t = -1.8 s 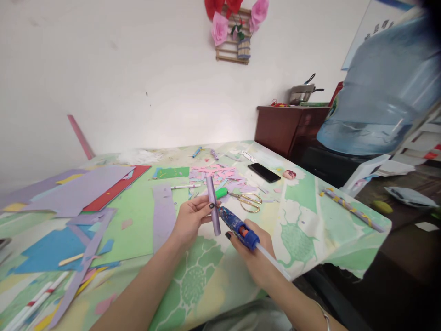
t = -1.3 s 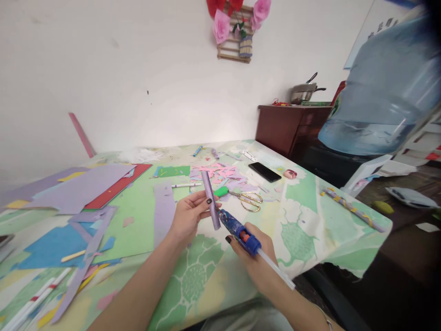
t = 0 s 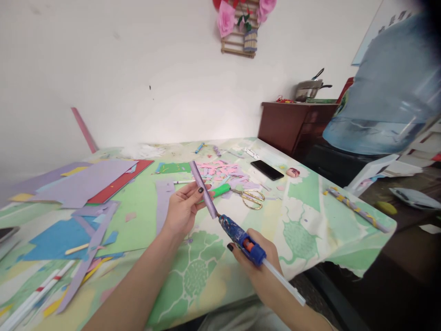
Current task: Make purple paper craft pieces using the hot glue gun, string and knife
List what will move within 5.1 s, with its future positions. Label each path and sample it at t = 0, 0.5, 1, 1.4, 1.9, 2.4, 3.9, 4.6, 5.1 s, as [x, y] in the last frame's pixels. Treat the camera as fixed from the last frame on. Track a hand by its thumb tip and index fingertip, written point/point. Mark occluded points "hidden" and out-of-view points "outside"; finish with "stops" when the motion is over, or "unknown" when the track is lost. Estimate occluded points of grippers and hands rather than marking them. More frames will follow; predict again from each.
purple paper tube: [204, 189] [202, 189] [201, 188] [202, 190] [205, 191] [209, 196] [221, 202] [223, 207] [223, 208]
blue hot glue gun: [243, 240] [244, 243] [266, 231] [295, 211] [299, 216] stops
left hand: [206, 189]/[204, 182] [203, 187]/[201, 181] [203, 187]/[200, 181] [205, 189]/[202, 183] [207, 191]/[205, 184] [213, 194]/[208, 186] [226, 207]/[223, 197] [229, 211]/[225, 202] [229, 213]/[226, 206]
right hand: [234, 244]/[249, 256] [236, 248]/[251, 260] [257, 234]/[266, 238] [295, 218]/[303, 214] [223, 224]/[218, 219] [220, 226]/[216, 227] [229, 200]/[225, 193] [226, 194]/[224, 192] [225, 196]/[224, 193]

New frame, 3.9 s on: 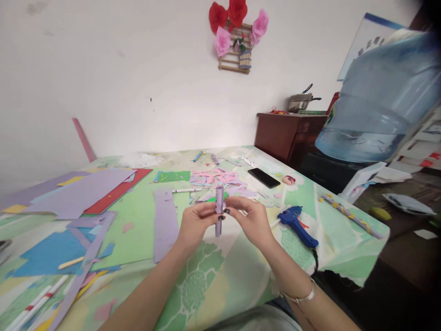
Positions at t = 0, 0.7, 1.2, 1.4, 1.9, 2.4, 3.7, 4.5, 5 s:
left hand: [225, 216]/[222, 206] [228, 220]/[224, 211] [228, 222]/[224, 214] [226, 222]/[223, 216] [224, 222]/[221, 218] [225, 221]/[221, 219] [226, 219]/[221, 188] [221, 209]/[219, 189] [213, 200]/[210, 193]
right hand: [227, 208]/[223, 202] [225, 203]/[223, 201] [224, 205]/[223, 202] [223, 205]/[222, 202] [221, 206]/[223, 201] [221, 205]/[222, 200] [227, 197]/[224, 189] [231, 195]/[228, 188] [214, 218]/[210, 211]

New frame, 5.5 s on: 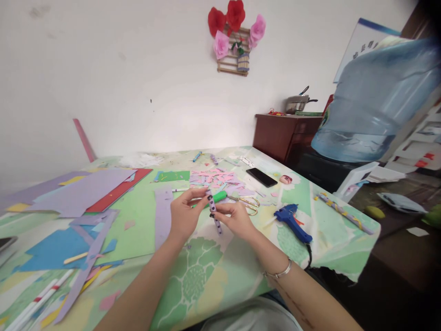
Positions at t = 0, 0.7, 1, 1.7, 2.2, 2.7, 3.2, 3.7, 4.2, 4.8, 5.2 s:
purple paper tube: [214, 212] [214, 212] [213, 212] [213, 212] [215, 210] [225, 201] [227, 199] [231, 194] [231, 193] [231, 199] [230, 199]
left hand: [210, 196]/[208, 191] [207, 194]/[208, 189] [206, 194]/[207, 191] [207, 195]/[207, 188] [203, 192]/[201, 189] [216, 208]/[216, 208] [228, 223]/[226, 222] [227, 214]/[227, 216] [226, 214]/[222, 213] [225, 219]/[218, 216] [224, 219]/[216, 217]
right hand: [212, 214]/[208, 210] [212, 213]/[208, 213] [211, 215]/[207, 213] [212, 214]/[208, 213] [214, 209]/[210, 210] [225, 196]/[222, 198] [228, 195]/[224, 197] [233, 192]/[228, 192] [225, 199]/[222, 194] [233, 193]/[227, 190] [233, 193]/[230, 186]

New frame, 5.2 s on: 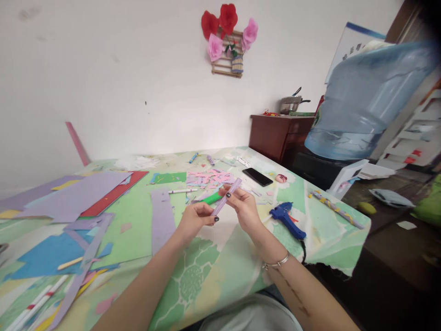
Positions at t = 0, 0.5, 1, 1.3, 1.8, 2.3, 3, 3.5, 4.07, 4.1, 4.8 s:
purple paper tube: [226, 199] [225, 204] [218, 206] [218, 206] [220, 207] [220, 207] [220, 209] [198, 199] [199, 200] [199, 200] [204, 202]
blue hot glue gun: [285, 218] [285, 218] [285, 218] [285, 218] [285, 218] [285, 218] [285, 218] [285, 218] [283, 214] [283, 214] [246, 236]
left hand: [220, 219]/[213, 217] [225, 215]/[226, 216] [221, 210]/[223, 211] [223, 210]/[224, 210] [224, 213]/[226, 214] [223, 214]/[225, 216] [225, 214]/[226, 216] [206, 199]/[204, 199] [209, 201]/[207, 201] [210, 201]/[207, 200] [212, 201]/[211, 201]
right hand: [229, 193]/[226, 186] [233, 191]/[227, 192] [232, 190]/[223, 188] [224, 197]/[220, 193] [223, 199]/[217, 196] [223, 200]/[219, 197] [221, 199]/[216, 197] [247, 207]/[243, 204] [286, 222]/[293, 218] [285, 221]/[291, 218] [243, 249]/[237, 242]

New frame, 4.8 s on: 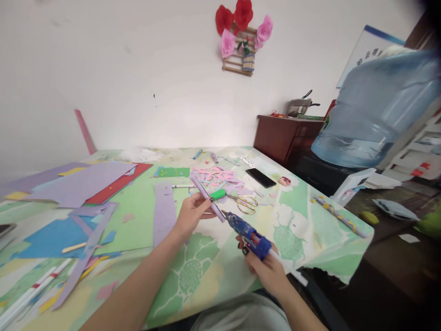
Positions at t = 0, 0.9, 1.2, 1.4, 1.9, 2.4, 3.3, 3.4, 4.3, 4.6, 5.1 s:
blue hot glue gun: [249, 235] [238, 238] [238, 238] [238, 238] [238, 239] [239, 240] [241, 242] [241, 242] [242, 245] [241, 243] [277, 217]
right hand: [244, 248]/[238, 240] [239, 250]/[235, 250] [238, 252]/[236, 252] [238, 251]/[239, 256] [238, 250]/[242, 257] [240, 253]/[243, 258] [243, 257]/[241, 256] [244, 259]/[242, 258] [246, 256]/[242, 260] [248, 259]/[244, 258] [279, 226]/[282, 219]

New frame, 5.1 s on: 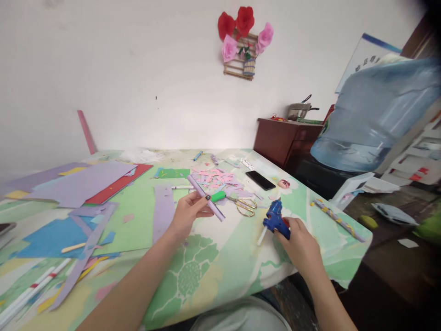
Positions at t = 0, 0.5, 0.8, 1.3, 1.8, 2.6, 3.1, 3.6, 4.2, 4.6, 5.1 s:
purple paper tube: [206, 198] [212, 203] [212, 203] [215, 207] [215, 209] [214, 206] [215, 209] stops
left hand: [210, 197]/[210, 197] [217, 202]/[217, 202] [217, 202]/[218, 203] [220, 205]/[219, 207] [221, 207]/[221, 210] [219, 207]/[220, 206] [221, 209]/[219, 209] stops
right hand: [278, 229]/[281, 222] [234, 230]/[231, 219] [231, 230]/[227, 220] [230, 231]/[227, 224] [230, 236]/[224, 221] [232, 232]/[227, 225] [228, 237]/[225, 233] [231, 238]/[227, 233] [231, 238]/[229, 232] [230, 242]/[226, 237] [233, 240]/[227, 233]

